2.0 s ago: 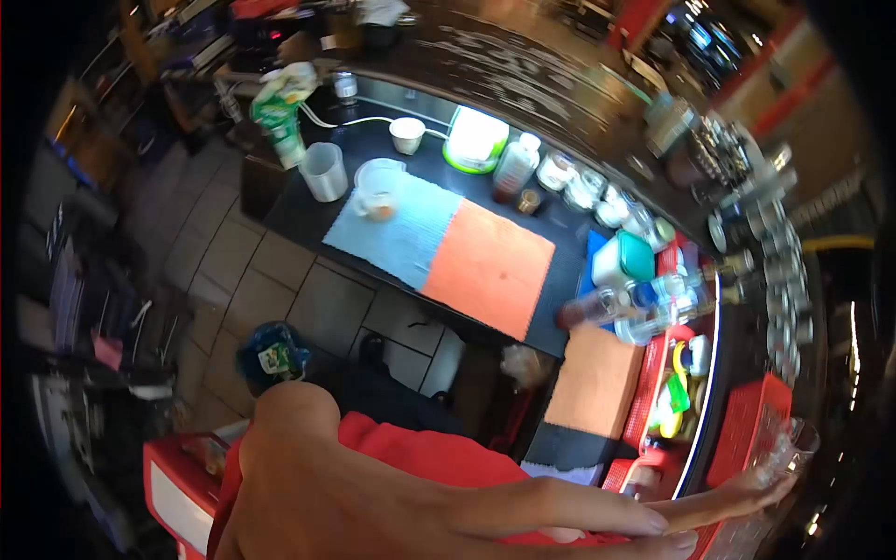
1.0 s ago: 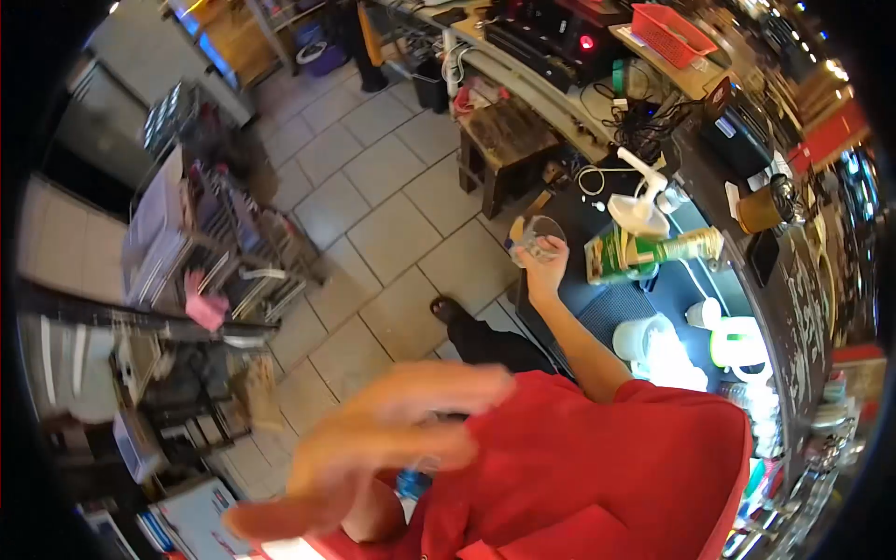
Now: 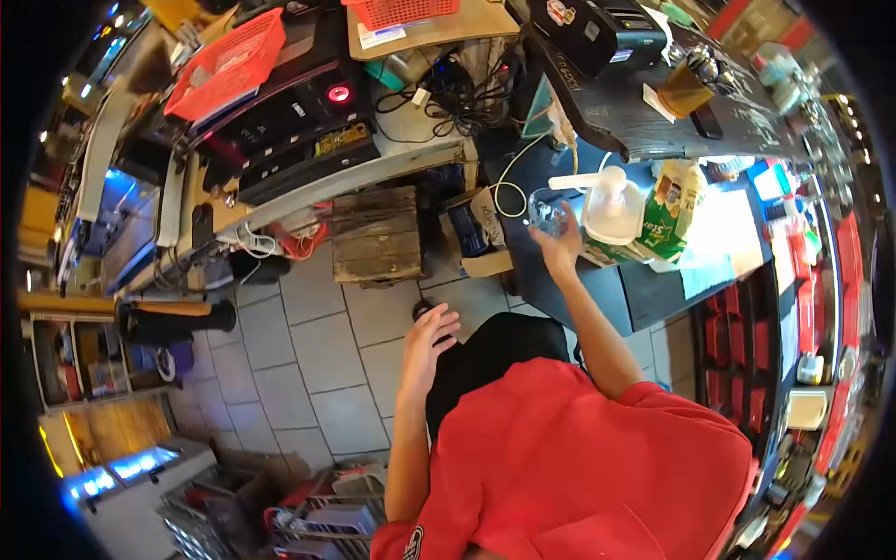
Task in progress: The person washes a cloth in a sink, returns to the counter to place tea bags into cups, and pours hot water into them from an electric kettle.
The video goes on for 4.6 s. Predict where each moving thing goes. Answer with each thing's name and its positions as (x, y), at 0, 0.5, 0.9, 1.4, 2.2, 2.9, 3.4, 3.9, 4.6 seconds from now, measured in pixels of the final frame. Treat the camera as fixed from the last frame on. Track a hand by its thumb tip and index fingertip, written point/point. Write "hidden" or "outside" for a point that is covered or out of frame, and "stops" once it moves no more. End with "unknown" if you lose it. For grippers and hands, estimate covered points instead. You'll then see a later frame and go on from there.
clear drinking glass: (547, 211) (556, 208) (549, 206) (549, 207) (553, 197) (557, 199) (551, 205) (554, 207) (555, 194)
gray cleaning cloth: hidden outside outside outside (381, 7) (460, 270) (510, 166) (557, 178) hidden
left hand: (433, 314)/(444, 307) (457, 265)/(456, 253) (510, 207)/(520, 186) (475, 80)/(472, 78) (357, 15)/(361, 20) (462, 254)/(469, 262) (513, 170)/(509, 166) (536, 194)/(550, 193) (537, 218)/(547, 204)
right hand: (533, 230)/(559, 205) (535, 223)/(569, 202) (526, 222)/(560, 201) (525, 223)/(557, 205) (529, 215)/(562, 197) (534, 217)/(569, 195) (529, 223)/(564, 198) (530, 223)/(566, 202) (531, 210)/(569, 191)

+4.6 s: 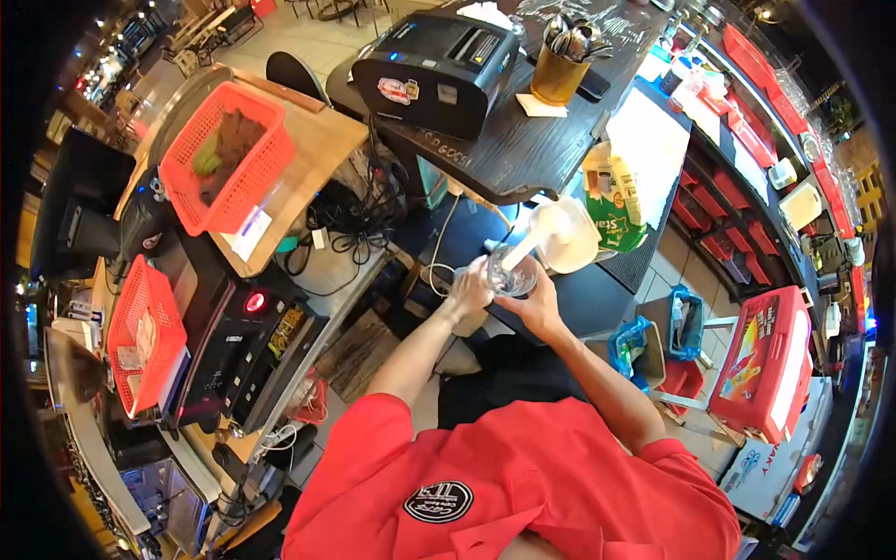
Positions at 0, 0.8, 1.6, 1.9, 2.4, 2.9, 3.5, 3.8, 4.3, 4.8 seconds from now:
gray cleaning cloth: hidden hidden (468, 361) (449, 375) (434, 376) (456, 368) (448, 378) (458, 369) (449, 251) (492, 227)
left hand: (500, 282)/(499, 262) (497, 306)/(496, 304) (452, 342)/(473, 338) (430, 365)/(449, 357) (406, 367)/(426, 356) (423, 352)/(458, 348) (433, 358)/(458, 357) (448, 358)/(458, 355) (454, 263)/(443, 248) (488, 250)/(493, 229)
right hand: (499, 298)/(517, 253) (501, 297)/(517, 255) (494, 291)/(508, 257) (494, 294)/(510, 255) (490, 302)/(505, 264) (492, 330)/(492, 322) (471, 395)/(461, 380) (490, 354)/(493, 332) (488, 298)/(513, 259) (495, 298)/(519, 262)

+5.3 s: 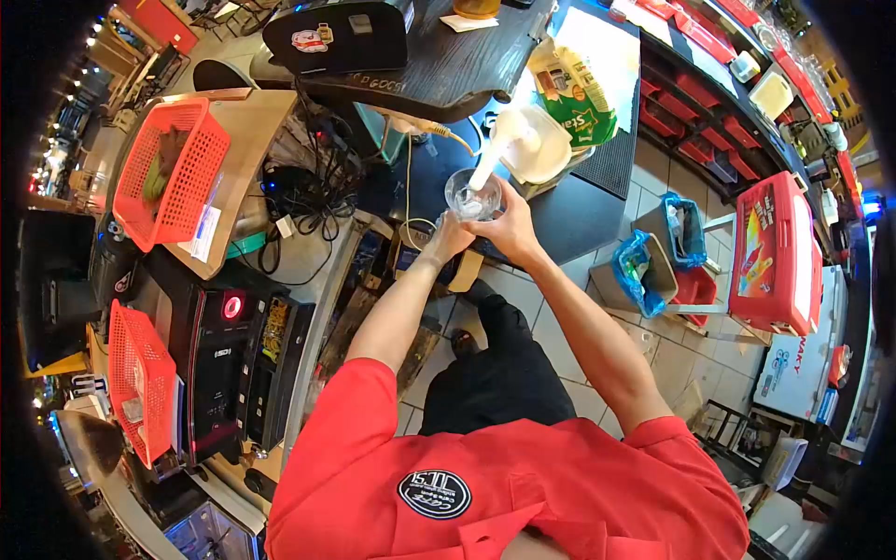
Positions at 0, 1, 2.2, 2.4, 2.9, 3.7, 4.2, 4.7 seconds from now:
clear drinking glass: (473, 196) (476, 192) (468, 201) (470, 210) (482, 223) (675, 330) hidden hidden
gray cleaning cloth: (452, 199) (445, 277) (481, 260) (467, 322) (418, 363) (708, 384) (763, 449) (779, 436)
left hand: (480, 225)/(483, 203) (433, 275)/(442, 267) (476, 263)/(482, 246) (458, 310)/(459, 300) (410, 365)/(416, 349) (698, 373)/(702, 375) (774, 441)/(766, 452) (783, 438)/(777, 440)
right hand: (467, 227)/(485, 180) (465, 220)/(482, 172) (462, 228)/(479, 180) (463, 232)/(480, 188) (468, 239)/(491, 198) (724, 405)/(722, 388) (763, 450)/(760, 449) (763, 466)/(760, 464)

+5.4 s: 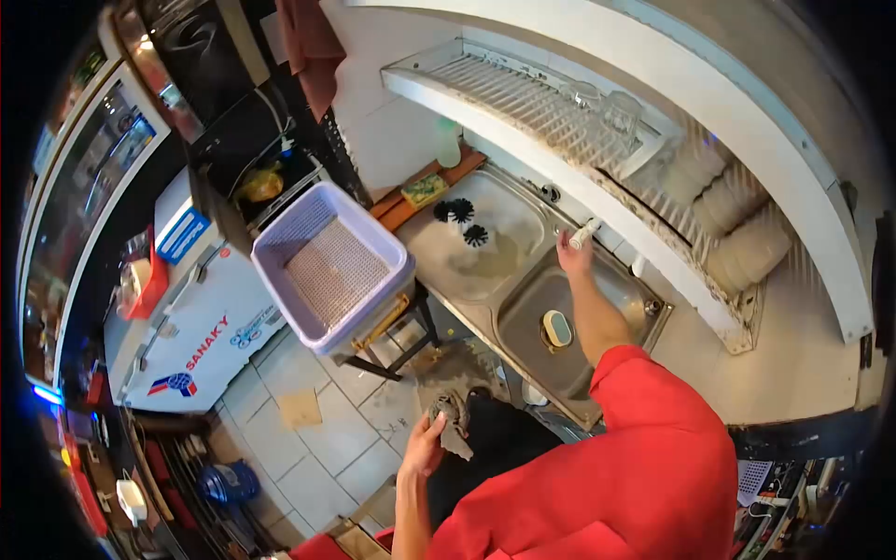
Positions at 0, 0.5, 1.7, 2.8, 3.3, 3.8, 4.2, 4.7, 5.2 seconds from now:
gray cleaning cloth: (451, 423) (525, 324) (587, 298) (590, 293) (585, 292) (583, 283) (593, 278) (593, 285) (578, 302)
left hand: (442, 418)/(450, 406) (528, 300)/(531, 312) (588, 302)/(592, 300) (587, 287)/(583, 285) (600, 272)/(596, 272) (607, 257)/(605, 260) (605, 259)/(605, 256) (608, 263)/(610, 265) (597, 280)/(603, 281)
right hand: (583, 231)/(572, 229) (590, 266)/(587, 273) (611, 280)/(602, 286) (590, 302)/(596, 300) (626, 301)/(629, 302) (615, 279)/(610, 275) (618, 279)/(615, 275) (621, 283)/(619, 289) (607, 275)/(605, 276)

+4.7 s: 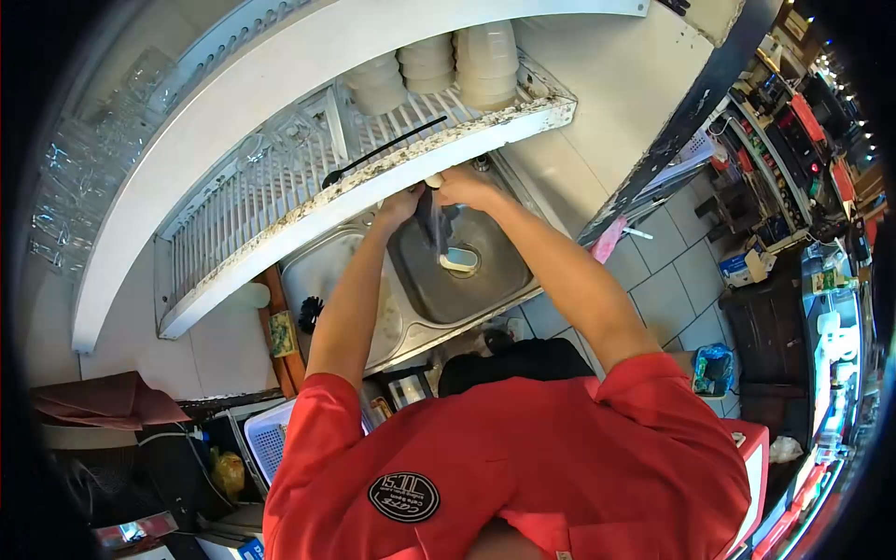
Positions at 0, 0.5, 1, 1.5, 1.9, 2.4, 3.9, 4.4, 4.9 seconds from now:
gray cleaning cloth: (433, 221) (442, 243) (431, 224) (441, 249) (430, 237) (426, 247) (413, 238) (437, 249) (426, 245)
left hand: (419, 195)/(421, 193) (429, 213)/(433, 208) (422, 217)/(421, 215) (429, 230)/(416, 230) (420, 207)/(425, 215) (405, 240)/(418, 234) (411, 231)/(408, 232) (423, 220)/(426, 214) (407, 218)/(405, 217)
right hand: (443, 196)/(448, 200) (429, 208)/(429, 208) (435, 238)/(436, 239) (436, 212)/(438, 216) (425, 209)/(433, 212) (417, 246)/(417, 241) (427, 217)/(423, 219) (428, 216)/(424, 214) (442, 236)/(442, 228)

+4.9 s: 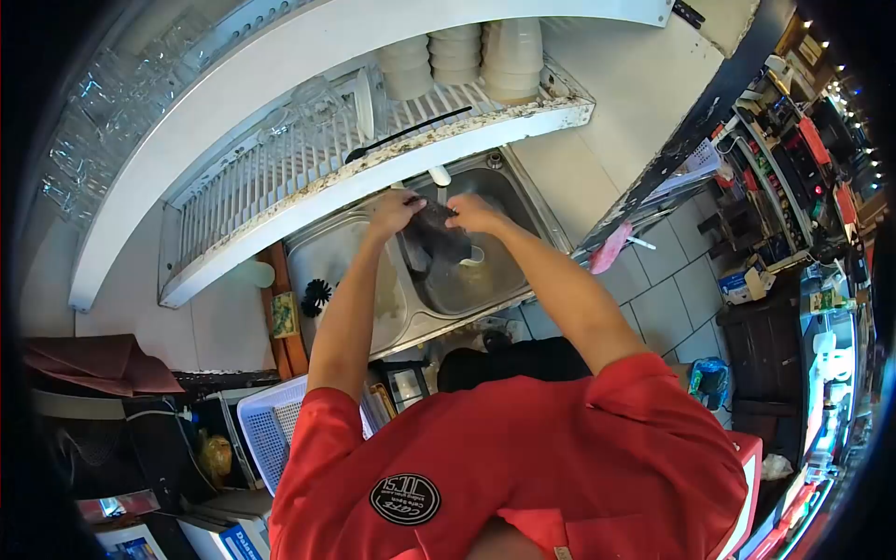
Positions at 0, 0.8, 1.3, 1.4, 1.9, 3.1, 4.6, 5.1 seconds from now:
gray cleaning cloth: (438, 234) (433, 227) (455, 220) (451, 213) (440, 224) (424, 220) (411, 239) (382, 307)
cream faucet handle: (396, 186) (396, 186) (396, 186) (396, 186) (396, 186) (396, 186) (396, 186) (404, 205)
left hand: (421, 205)/(419, 204) (411, 207)/(406, 203) (444, 203)/(445, 191) (432, 204)/(430, 192) (425, 207)/(441, 205) (424, 201)/(448, 204) (401, 225)/(402, 258) (373, 298)/(364, 305)
right hand: (455, 226)/(455, 218) (450, 193)/(451, 199) (457, 195)/(464, 195) (457, 192)/(464, 193) (454, 205)/(458, 212) (436, 203)/(439, 214) (402, 218)/(411, 225) (387, 197)/(395, 190)

